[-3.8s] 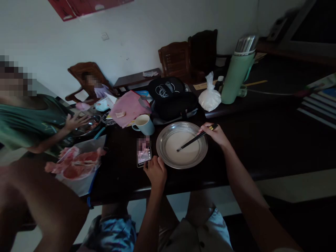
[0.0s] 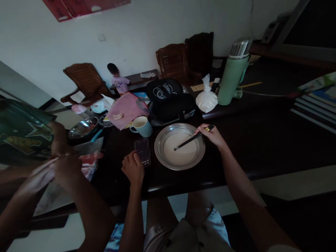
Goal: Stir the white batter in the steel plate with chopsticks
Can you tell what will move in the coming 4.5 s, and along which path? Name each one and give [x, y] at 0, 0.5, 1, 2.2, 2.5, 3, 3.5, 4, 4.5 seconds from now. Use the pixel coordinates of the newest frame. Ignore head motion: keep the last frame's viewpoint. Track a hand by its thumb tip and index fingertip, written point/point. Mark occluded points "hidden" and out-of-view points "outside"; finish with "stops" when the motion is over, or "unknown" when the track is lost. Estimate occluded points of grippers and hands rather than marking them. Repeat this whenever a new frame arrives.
left hand: [136, 156]/[138, 152] [138, 146]/[139, 144] [138, 157]/[142, 152] [158, 159]/[161, 154] stops

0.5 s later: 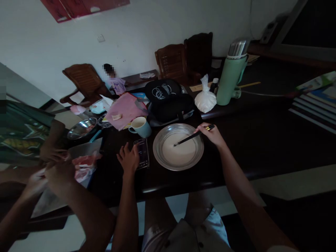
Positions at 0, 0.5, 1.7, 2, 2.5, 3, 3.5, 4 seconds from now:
left hand: [136, 146]/[138, 144] [136, 157]/[140, 151] [157, 159]/[159, 154] stops

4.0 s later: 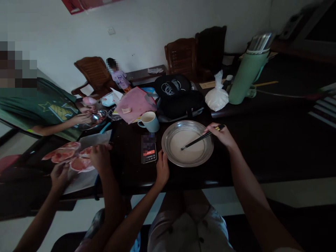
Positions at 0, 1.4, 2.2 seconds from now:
pair of black chopsticks: [202, 137] [208, 133] [202, 136]
left hand: [165, 153]/[166, 149] [164, 140]/[168, 136] [164, 139]/[168, 137]
right hand: [209, 127]/[207, 131] [214, 124]/[210, 125] [210, 127]/[207, 132]

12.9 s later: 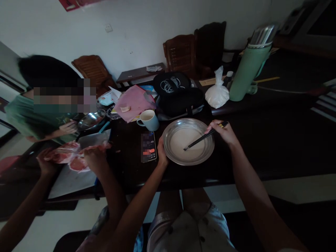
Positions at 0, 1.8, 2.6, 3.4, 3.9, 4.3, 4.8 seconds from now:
pair of black chopsticks: [205, 137] [208, 132] [209, 130] [209, 132] [209, 134] [209, 130] [207, 132]

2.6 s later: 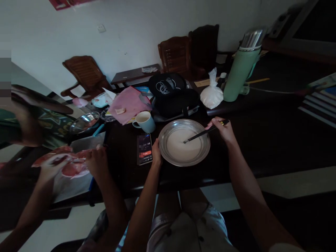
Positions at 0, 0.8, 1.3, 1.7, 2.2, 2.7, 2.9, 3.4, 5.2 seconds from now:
pair of black chopsticks: [206, 132] [206, 133] [206, 135] [205, 131] [204, 133] [203, 135] [199, 137] [201, 132] [205, 134]
right hand: [211, 120]/[207, 126] [212, 120]/[207, 126] [211, 121]/[207, 127] [212, 120]/[207, 125] [210, 121]/[206, 127] [208, 123]/[205, 129] [204, 125]/[201, 131] [207, 123]/[204, 127] [211, 120]/[207, 124]

